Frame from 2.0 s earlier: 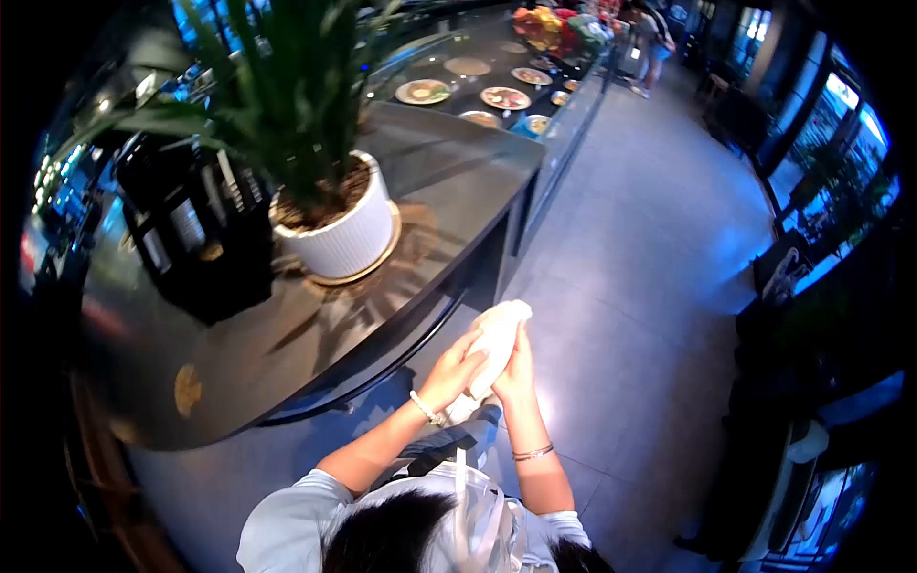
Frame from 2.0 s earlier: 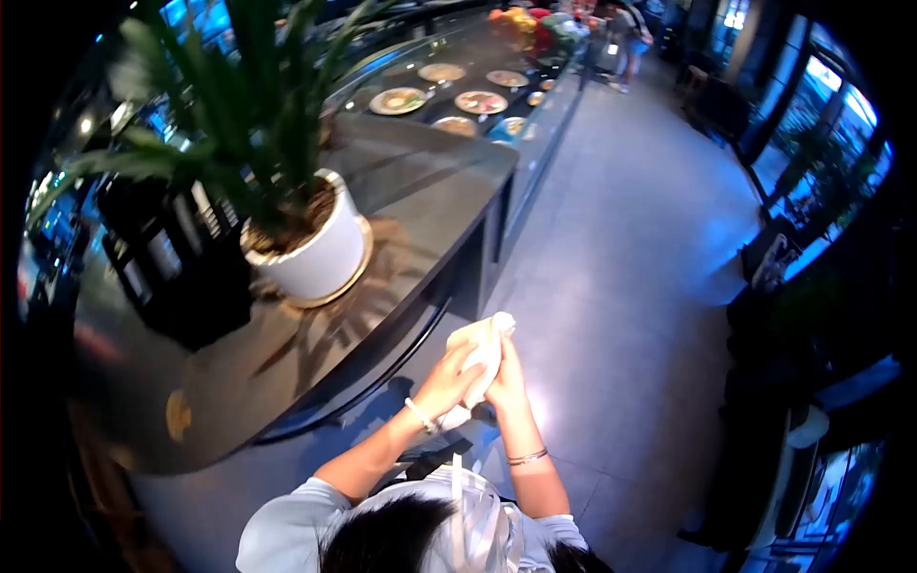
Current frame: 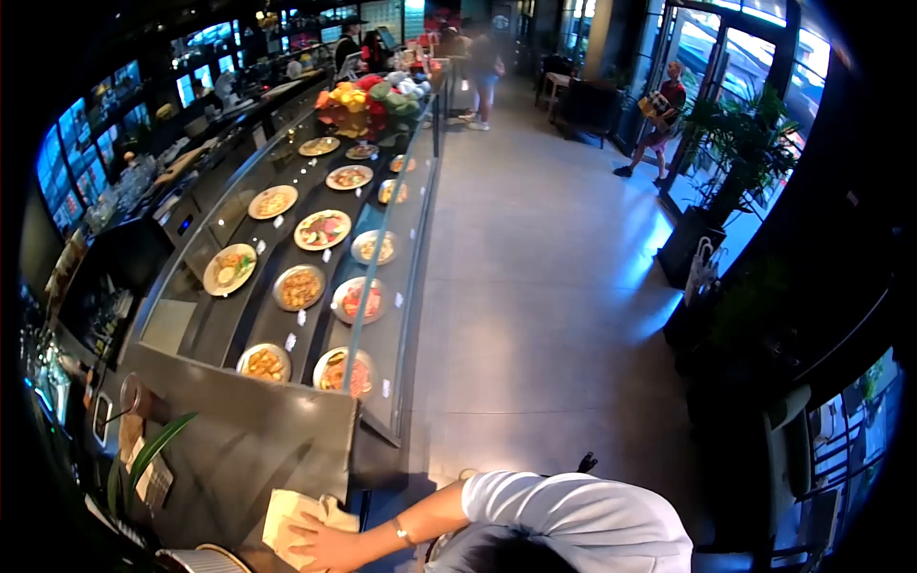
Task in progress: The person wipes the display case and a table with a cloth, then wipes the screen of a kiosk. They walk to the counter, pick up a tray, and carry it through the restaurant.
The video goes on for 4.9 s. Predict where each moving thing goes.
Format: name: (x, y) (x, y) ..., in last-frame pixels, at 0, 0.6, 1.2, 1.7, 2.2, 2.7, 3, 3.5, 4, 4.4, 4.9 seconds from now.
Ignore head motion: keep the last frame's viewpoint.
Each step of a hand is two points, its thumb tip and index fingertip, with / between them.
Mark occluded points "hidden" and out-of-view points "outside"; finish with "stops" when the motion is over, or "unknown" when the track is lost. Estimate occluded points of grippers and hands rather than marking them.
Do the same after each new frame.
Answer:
pale yellow cloth: hidden (305, 461) (300, 399) (227, 510) (216, 421) (253, 451) (249, 435) (252, 435) (252, 429) (255, 427) (235, 483)

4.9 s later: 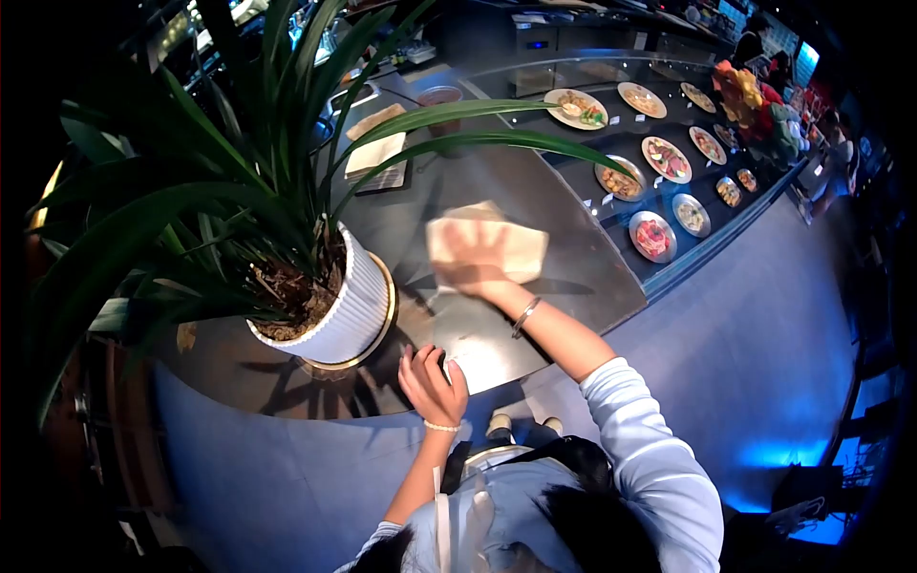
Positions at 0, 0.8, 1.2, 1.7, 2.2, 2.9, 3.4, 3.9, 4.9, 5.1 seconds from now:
pale yellow cloth: (484, 248) (528, 280) (648, 288) (699, 241) (705, 225) (743, 186) (638, 209) (689, 156) (646, 136) (691, 129)
left hand: (450, 363)/(439, 354) (458, 362)/(446, 351) (508, 353)/(492, 342) (661, 283)/(648, 272) (661, 264)/(636, 256) (664, 262)/(640, 260) unknown
right hand: (443, 263)/(455, 225) (500, 311)/(488, 282) (629, 314)/(623, 292) (688, 247)/(682, 235) (691, 233)/(687, 214) (720, 178)/(718, 169) (628, 227)/(616, 204) (671, 152)/(667, 140) (634, 138)/(624, 128) (682, 130)/(674, 122)

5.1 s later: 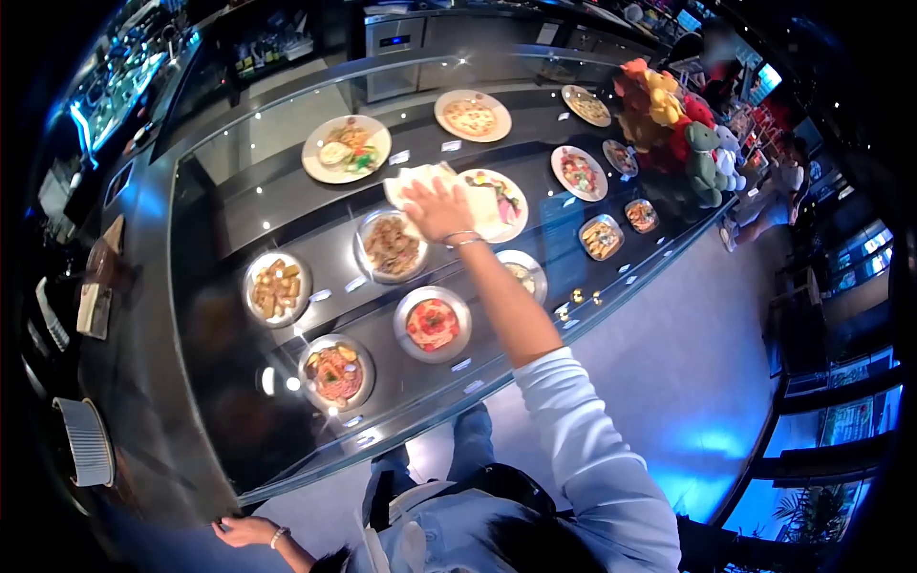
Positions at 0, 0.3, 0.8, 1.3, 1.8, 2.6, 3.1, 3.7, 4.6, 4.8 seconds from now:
pale yellow cloth: (441, 199) (619, 213) (579, 262) (564, 277) (627, 192) (622, 151) (433, 206) (606, 160) (659, 388) (688, 429)
left hand: (222, 518)/(214, 523) (282, 512)/(278, 518) (303, 484)/(295, 463) (318, 476)/(308, 460) (299, 482)/(296, 470) (311, 474)/(304, 457) (308, 478)/(299, 462) (320, 475)/(308, 455) (420, 438)/(410, 441) (516, 397)/(504, 399)
right hand: (409, 210)/(407, 190) (596, 204)/(593, 193) (551, 278)/(546, 251) (537, 301)/(528, 277) (602, 189)/(600, 176) (607, 150)/(608, 140) (426, 223)/(417, 216) (592, 162)/(593, 149) (676, 376)/(655, 369) (703, 426)/(693, 418)

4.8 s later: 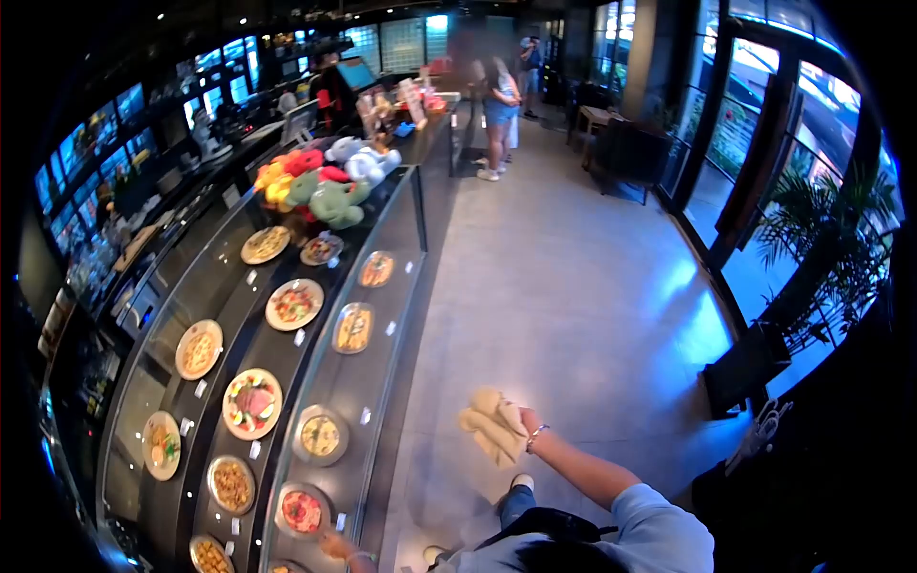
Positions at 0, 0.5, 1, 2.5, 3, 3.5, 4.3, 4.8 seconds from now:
pale yellow cloth: (493, 425) (584, 343) (581, 257) (634, 156) (622, 147) (604, 138) (579, 113) (574, 107)
left hand: (327, 532)/(327, 538) (514, 336)/(513, 336) (480, 251)/(480, 253) (580, 136)/(581, 138) (602, 128)/(601, 129) (569, 121)/(569, 122) (572, 105)/(573, 105) (552, 98)/(552, 100)
right hand: (507, 406)/(490, 409) (595, 327)/(578, 331) (593, 250)/(583, 249) (639, 155)/(634, 154) (626, 147)/(622, 145) (606, 137)/(602, 136) (582, 112)/(578, 111) (578, 107)/(575, 106)

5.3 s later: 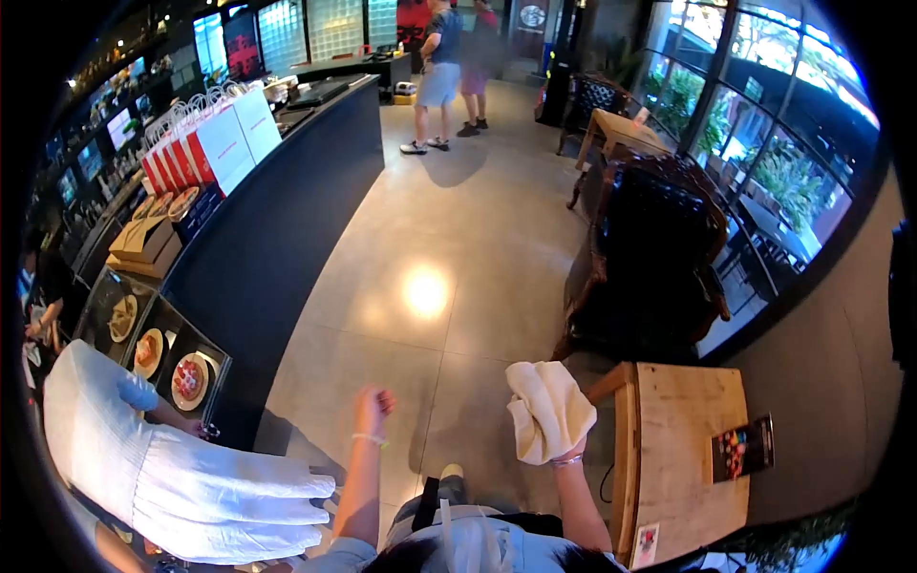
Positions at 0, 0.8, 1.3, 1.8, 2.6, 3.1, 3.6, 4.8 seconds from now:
pale yellow cloth: (549, 410) (551, 193) (541, 158) (571, 132) (592, 117) (619, 130) (618, 121) (612, 119)
left hand: (377, 388)/(381, 392) (531, 177)/(528, 179) (501, 143)/(500, 146) (555, 125)/(556, 127) (537, 105)/(534, 107) (573, 103)/(572, 106) (599, 104)/(599, 107) (599, 109)/(598, 113)
right hand: (573, 414)/(559, 398) (565, 189)/(552, 186) (560, 157)/(547, 151) (574, 128)/(573, 131) (596, 114)/(595, 116) (617, 126)/(621, 129) (612, 119)/(616, 120) (604, 116)/(610, 117)

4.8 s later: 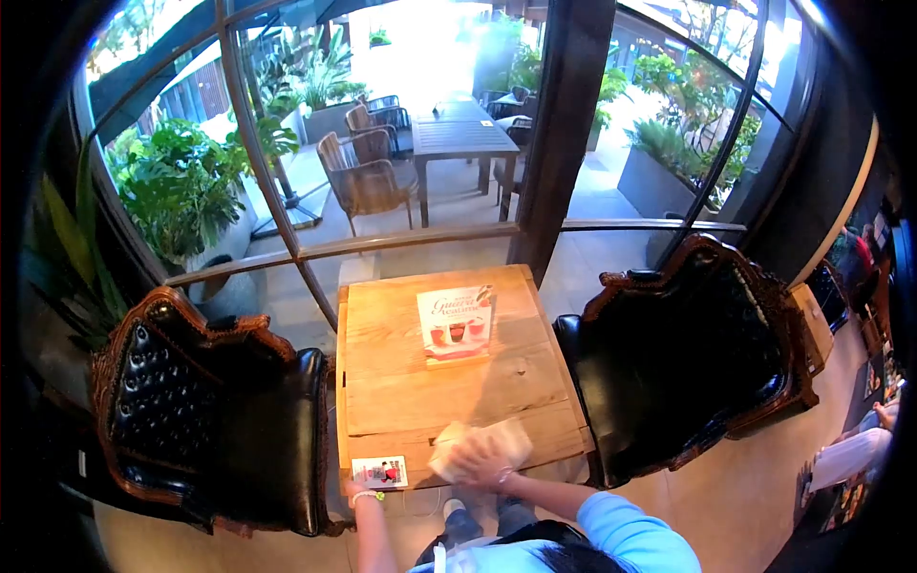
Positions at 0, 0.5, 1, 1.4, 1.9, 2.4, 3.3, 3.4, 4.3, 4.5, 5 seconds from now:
pale yellow cloth: (480, 448) (524, 449) (471, 452) (560, 434) (431, 447) (468, 449) (474, 454) (474, 454) (468, 452) (469, 450) (403, 492)
left hand: (344, 481)/(356, 482) (338, 480)/(348, 494) (345, 478)/(344, 492) (341, 479)/(342, 493) (348, 474)/(347, 487) (346, 474)/(342, 486) (356, 482)/(346, 491) (363, 478)/(347, 488) (338, 477)/(341, 488) (337, 492)/(342, 497) outside
right hand: (460, 481)/(453, 456) (491, 451)/(512, 433) (452, 487)/(443, 461) (536, 433)/(558, 417) (411, 469)/(401, 449) (450, 470)/(442, 454) (457, 476)/(451, 464) (456, 474)/(452, 461) (457, 466)/(449, 455) (458, 463)/(452, 451) (402, 482)/(406, 478)

